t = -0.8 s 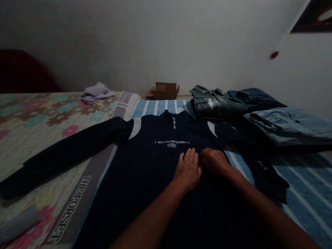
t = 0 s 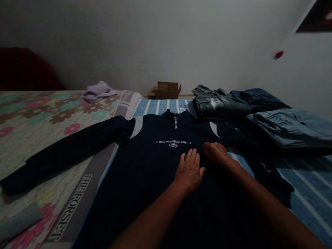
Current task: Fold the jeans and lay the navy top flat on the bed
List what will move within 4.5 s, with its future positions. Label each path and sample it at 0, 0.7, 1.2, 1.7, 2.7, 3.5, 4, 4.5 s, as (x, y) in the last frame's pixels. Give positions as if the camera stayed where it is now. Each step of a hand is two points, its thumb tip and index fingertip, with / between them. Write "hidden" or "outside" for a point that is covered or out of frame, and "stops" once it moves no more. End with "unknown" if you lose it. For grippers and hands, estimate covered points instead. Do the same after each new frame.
right hand: (205, 148)/(205, 151) (210, 147)/(209, 150) outside (230, 213)/(228, 222) (203, 151)/(203, 151) (212, 168)/(211, 171) unknown

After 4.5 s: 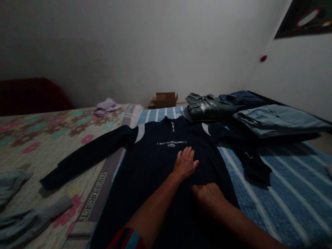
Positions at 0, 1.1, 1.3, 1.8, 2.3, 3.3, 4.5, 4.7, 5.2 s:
left hand: (198, 161)/(194, 152) (197, 161)/(194, 152) (197, 161)/(194, 152) (198, 160)/(194, 152) (187, 153)/(191, 149) (197, 162)/(193, 151) (180, 164)/(185, 157) stops
right hand: (198, 196)/(195, 196) (217, 157)/(220, 167) (215, 158)/(220, 165) (219, 161)/(220, 164) (220, 162)/(223, 164) (217, 165)/(218, 169) (229, 181)/(227, 183) (226, 169)/(224, 176) (217, 146)/(219, 146)

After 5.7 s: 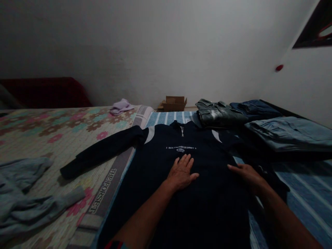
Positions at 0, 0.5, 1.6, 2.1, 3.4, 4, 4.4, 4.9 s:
left hand: (198, 174)/(195, 160) (200, 178)/(196, 164) (211, 197)/(204, 175) (202, 186)/(204, 176) (218, 204)/(210, 181) (207, 189)/(201, 170) (190, 168)/(185, 157) (188, 157)/(185, 150)
right hand: (227, 165)/(227, 169) (228, 175)/(228, 180) (241, 222)/(231, 214) (242, 211)/(232, 204) (243, 218)/(242, 215) (245, 212)/(245, 205) (196, 182)/(194, 172) (187, 187)/(191, 168)

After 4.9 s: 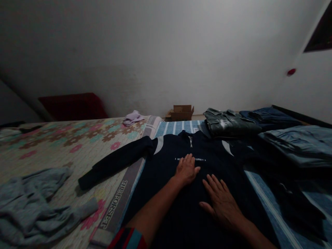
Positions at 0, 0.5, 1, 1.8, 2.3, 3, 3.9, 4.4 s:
navy quarter-zip top: (190, 185) (190, 185) (190, 185) (189, 182) (190, 178) (190, 181) (191, 187) hidden

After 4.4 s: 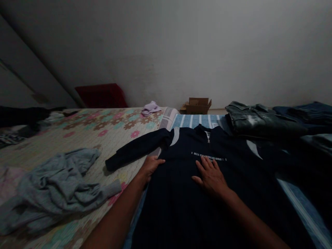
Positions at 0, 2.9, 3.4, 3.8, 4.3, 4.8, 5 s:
right hand: (192, 176)/(196, 162) (193, 176)/(197, 163) (191, 179)/(197, 164) (186, 186)/(191, 165) unknown

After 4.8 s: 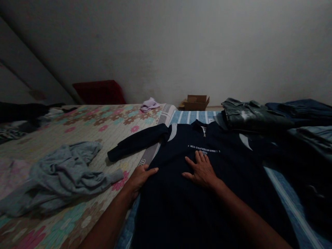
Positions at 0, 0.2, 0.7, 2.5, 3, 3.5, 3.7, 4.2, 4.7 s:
navy quarter-zip top: (203, 177) (203, 178) (203, 181) hidden (198, 173) (198, 171) (198, 171) (190, 171) (189, 172)
left hand: (161, 170)/(158, 172) (161, 190)/(162, 183) (155, 209)/(160, 193) unknown

